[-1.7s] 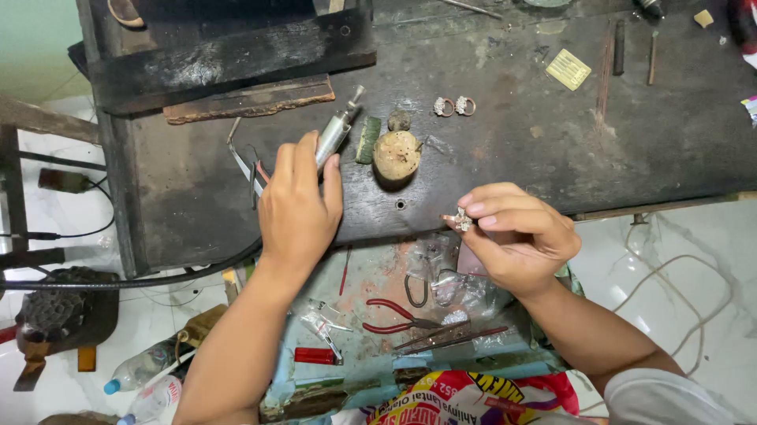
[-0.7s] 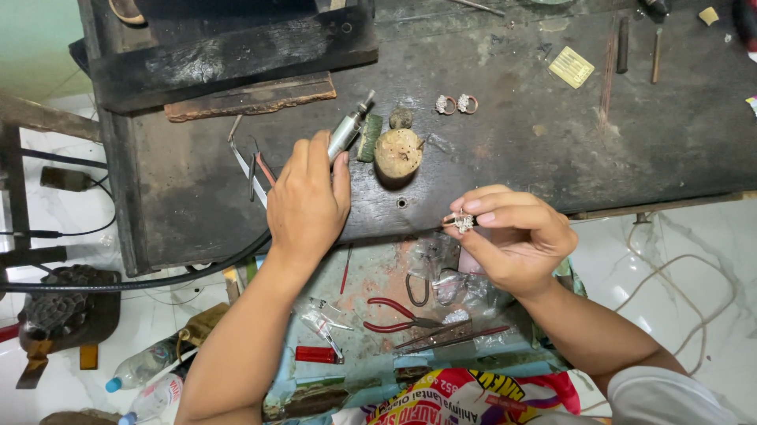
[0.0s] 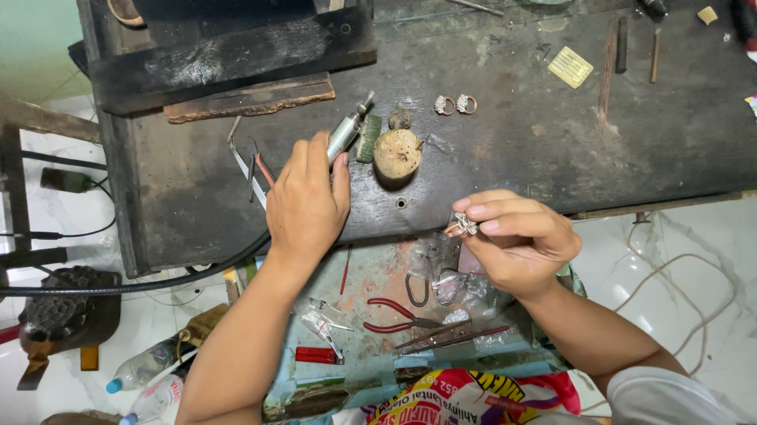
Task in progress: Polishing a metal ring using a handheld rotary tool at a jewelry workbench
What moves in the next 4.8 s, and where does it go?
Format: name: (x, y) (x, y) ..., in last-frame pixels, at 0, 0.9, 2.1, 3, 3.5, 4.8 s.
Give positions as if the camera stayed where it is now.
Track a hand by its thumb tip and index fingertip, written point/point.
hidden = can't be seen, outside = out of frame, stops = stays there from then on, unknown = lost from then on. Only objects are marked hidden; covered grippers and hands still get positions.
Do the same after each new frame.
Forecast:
silver rotary tool handpiece with flexible shaft: (341, 137) (340, 138) (341, 139) (340, 137) (337, 161) (334, 176)
ornate metal ring: (461, 226) (460, 224) (455, 221) (434, 185) stops
left hand: (344, 156)/(327, 137) (344, 157)/(327, 138) (344, 158)/(329, 137) (343, 159)/(326, 138) (343, 177)/(328, 164) (342, 191)/(322, 192)
right hand: (451, 229)/(484, 233) (451, 227)/(480, 232) (446, 221)/(467, 229) (441, 193)/(441, 174) stops

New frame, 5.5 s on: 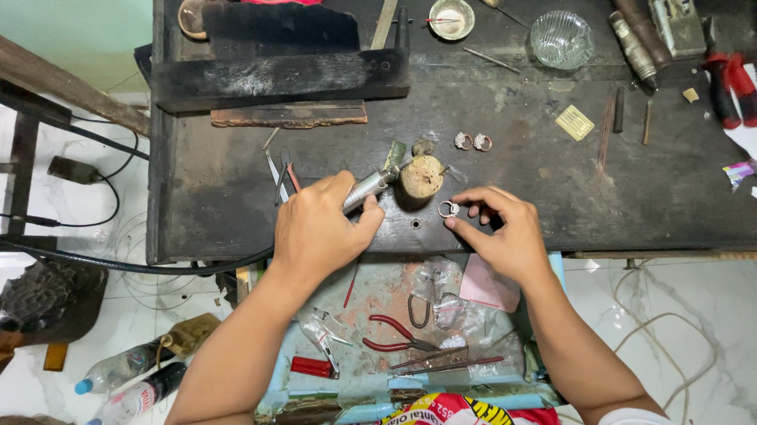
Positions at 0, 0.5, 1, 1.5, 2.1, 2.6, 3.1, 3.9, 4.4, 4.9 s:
silver rotary tool handpiece with flexible shaft: (365, 189) (366, 189) (366, 189) (366, 189) (366, 189) (366, 189) (367, 189) (390, 227) (407, 240) (409, 243)
left hand: (371, 203)/(350, 205) (372, 204)/(350, 204) (372, 204)/(352, 205) (372, 204)/(352, 204) (372, 203)/(353, 203) (373, 204)/(353, 203) (373, 204)/(352, 203) (405, 233)/(421, 194) (418, 253)/(447, 227) (419, 258)/(450, 231)
right hand: (454, 222)/(456, 201) (453, 221)/(455, 201) (451, 222)/(454, 201) (451, 222)/(453, 201) (453, 222)/(456, 201) (451, 222)/(455, 201) (451, 222)/(455, 201) (473, 218)/(484, 191) (478, 229)/(473, 215) (473, 231)/(469, 222)

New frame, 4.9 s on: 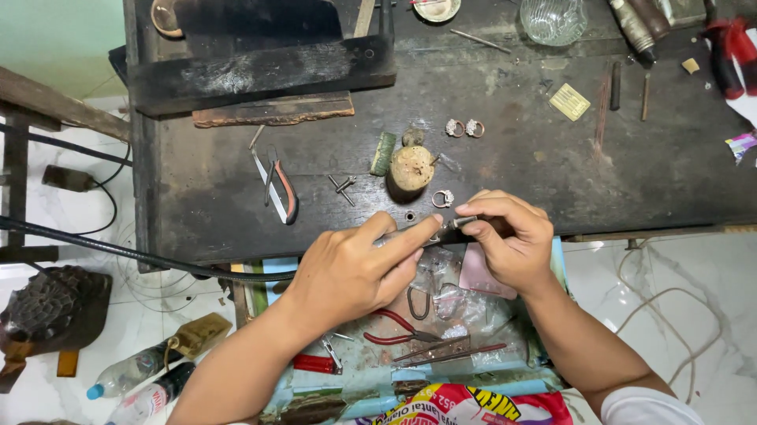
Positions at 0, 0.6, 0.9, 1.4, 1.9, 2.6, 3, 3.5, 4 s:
silver rotary tool handpiece with flexible shaft: (400, 238) (399, 241) (399, 242) (397, 243) (398, 242) (403, 246) (406, 244) (412, 244) (416, 251)
left hand: (410, 253)/(440, 224) (410, 253)/(440, 224) (410, 256)/(440, 226) (410, 259)/(441, 227) (416, 256)/(443, 227) (418, 255)/(443, 216) (425, 256)/(446, 221) (426, 258)/(449, 236) (433, 263)/(456, 236)
right hand: (465, 223)/(461, 214) (461, 225)/(462, 218) (461, 225)/(461, 221) (461, 227)/(462, 226) (475, 234)/(462, 224) (460, 228)/(460, 220) (461, 234)/(455, 228) (468, 233)/(471, 240) (471, 238)/(482, 248)

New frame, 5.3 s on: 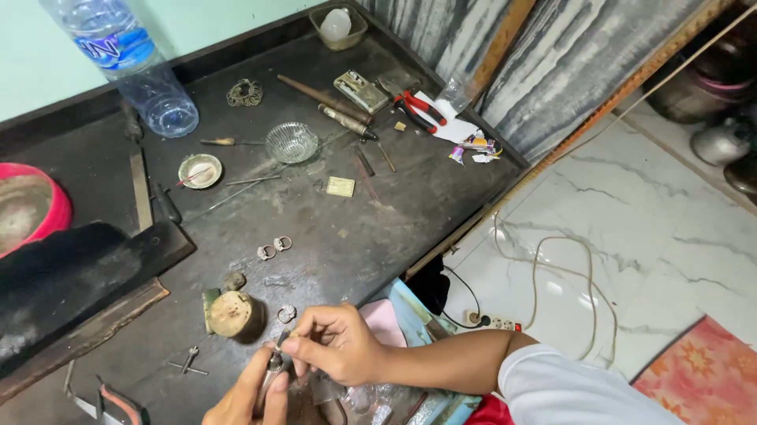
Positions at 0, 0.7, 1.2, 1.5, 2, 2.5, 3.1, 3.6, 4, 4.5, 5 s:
silver rotary tool handpiece with flexible shaft: (269, 384) (324, 301) (372, 278) (368, 278) (369, 283) (361, 275) (354, 280) (351, 276) (354, 287) stops
small strip of sandpaper: (283, 339) (342, 276) (409, 253) (410, 245) (411, 257) (403, 249) (398, 268) (393, 259) (389, 269) (403, 264) (412, 261)
left hand: (274, 375)/(272, 347) (326, 308)/(344, 286) (372, 280)/(390, 256) (385, 276)/(404, 248) (382, 284)/(407, 258) (379, 279)/(400, 254) (370, 283)/(394, 269) (365, 281)/(385, 265) (366, 295)/(381, 281) (367, 301)/(386, 281) (362, 304)/(383, 280)
right hand: (285, 343)/(299, 351) (356, 288)/(351, 254) (413, 257)/(422, 216) (414, 258)/(424, 207) (411, 262)/(426, 229) (413, 257)/(427, 196) (402, 261)/(416, 238) (403, 254)/(413, 222) (393, 269)/(375, 232) (410, 272)/(398, 235) (418, 260)/(425, 231)

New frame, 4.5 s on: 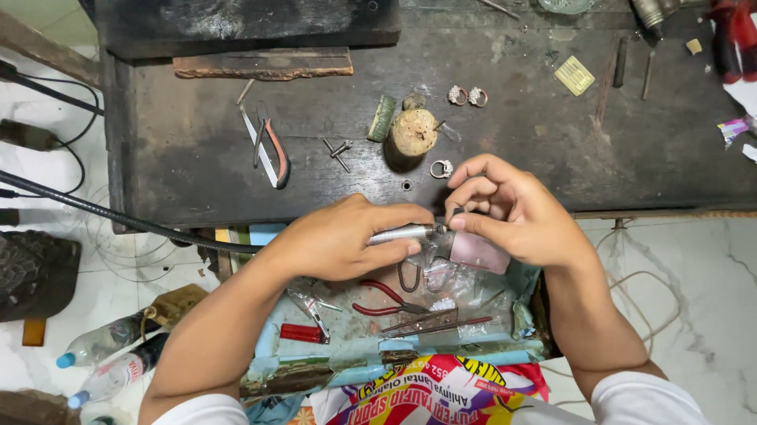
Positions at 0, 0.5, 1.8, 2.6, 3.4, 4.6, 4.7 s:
silver rotary tool handpiece with flexible shaft: (399, 235) (400, 233) (398, 180) (411, 178) (413, 178) (416, 180) (419, 184)
ornate metal ring: (441, 169) (441, 169) (461, 171) stops
small strip of sandpaper: (457, 214) (464, 213) (601, 92) stops
left hand: (412, 246)/(432, 229) (411, 247)/(434, 226) (410, 194)/(410, 159) (401, 194)/(406, 168) (404, 194)/(407, 171) (405, 196)/(405, 176) (406, 198)/(406, 179)
right hand: (455, 225)/(449, 185) (464, 215)/(476, 186) (461, 178)/(472, 152) (463, 172)/(479, 154) (459, 171)/(471, 176) (465, 172)/(476, 180) (466, 172)/(478, 181)

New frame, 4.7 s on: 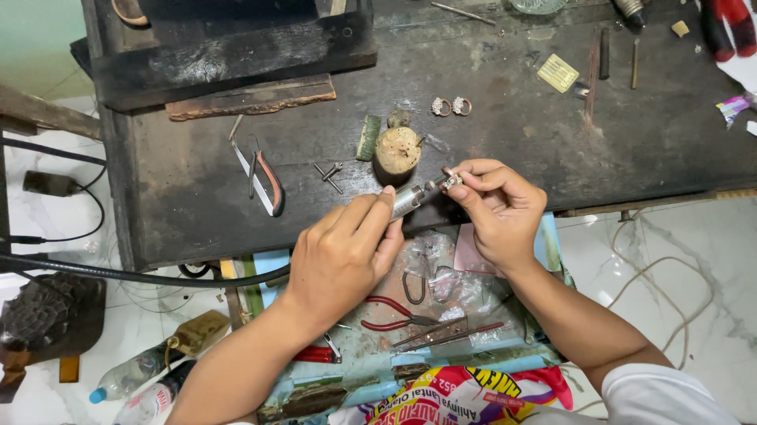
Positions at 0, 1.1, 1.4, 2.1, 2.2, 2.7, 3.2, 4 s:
silver rotary tool handpiece with flexible shaft: (405, 202) (401, 199) (402, 198) (402, 199) (402, 200) (400, 200) (402, 201) (387, 197)
right hand: (454, 184)/(467, 191) (450, 186)/(462, 190) (450, 186)/(461, 191) (452, 184)/(466, 193) (451, 184)/(466, 196) (447, 183)/(461, 197) (450, 183)/(464, 198) (452, 181)/(481, 149)

